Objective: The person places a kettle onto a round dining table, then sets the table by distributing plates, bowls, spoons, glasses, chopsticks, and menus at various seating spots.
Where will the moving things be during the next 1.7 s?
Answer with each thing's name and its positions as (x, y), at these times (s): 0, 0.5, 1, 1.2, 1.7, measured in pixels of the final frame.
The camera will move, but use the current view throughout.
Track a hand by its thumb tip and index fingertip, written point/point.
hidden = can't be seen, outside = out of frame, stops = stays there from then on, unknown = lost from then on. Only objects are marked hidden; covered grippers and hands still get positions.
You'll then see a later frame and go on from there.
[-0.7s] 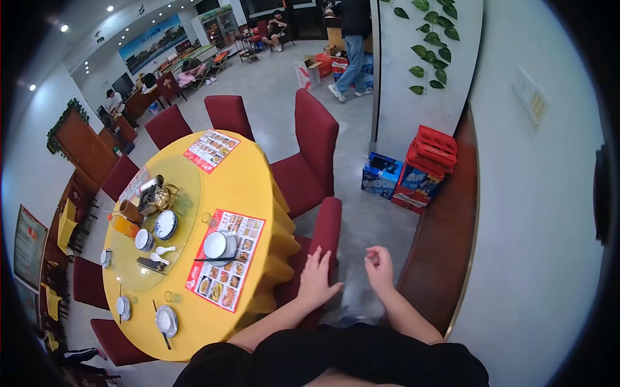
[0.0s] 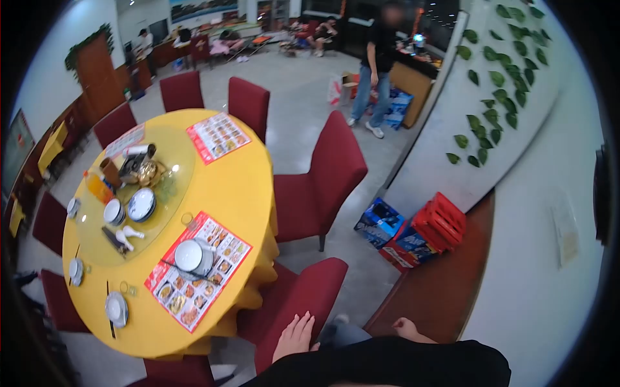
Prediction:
red upholstered dining chair: (318, 189) (318, 189) (318, 189) (318, 189) (345, 121)
left hand: (317, 344)/(312, 318) (376, 240)/(368, 246) (363, 210)/(358, 216) (359, 216)/(356, 219) (334, 191)/(329, 195)
right hand: (394, 327)/(395, 327) (431, 244)/(430, 243) (400, 147)/(399, 144) (379, 131)/(380, 121) (359, 117)/(358, 101)

